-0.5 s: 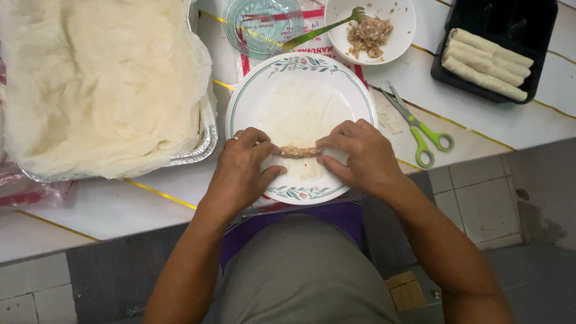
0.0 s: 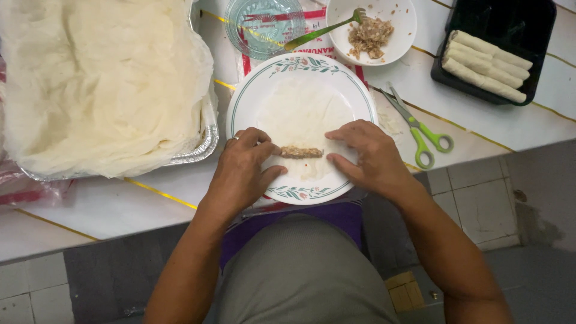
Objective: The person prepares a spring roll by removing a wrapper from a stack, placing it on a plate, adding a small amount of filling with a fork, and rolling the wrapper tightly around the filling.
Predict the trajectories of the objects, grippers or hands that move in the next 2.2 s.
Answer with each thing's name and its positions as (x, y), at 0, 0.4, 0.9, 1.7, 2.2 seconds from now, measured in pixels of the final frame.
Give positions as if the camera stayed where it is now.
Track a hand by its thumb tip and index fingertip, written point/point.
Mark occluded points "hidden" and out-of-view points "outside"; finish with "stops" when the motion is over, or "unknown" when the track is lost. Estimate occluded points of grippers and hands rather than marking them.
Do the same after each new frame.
right hand: (331, 152)/(327, 138) (331, 159)/(325, 159) (320, 157)/(316, 153) (310, 156)/(306, 151) (315, 157)/(310, 151)

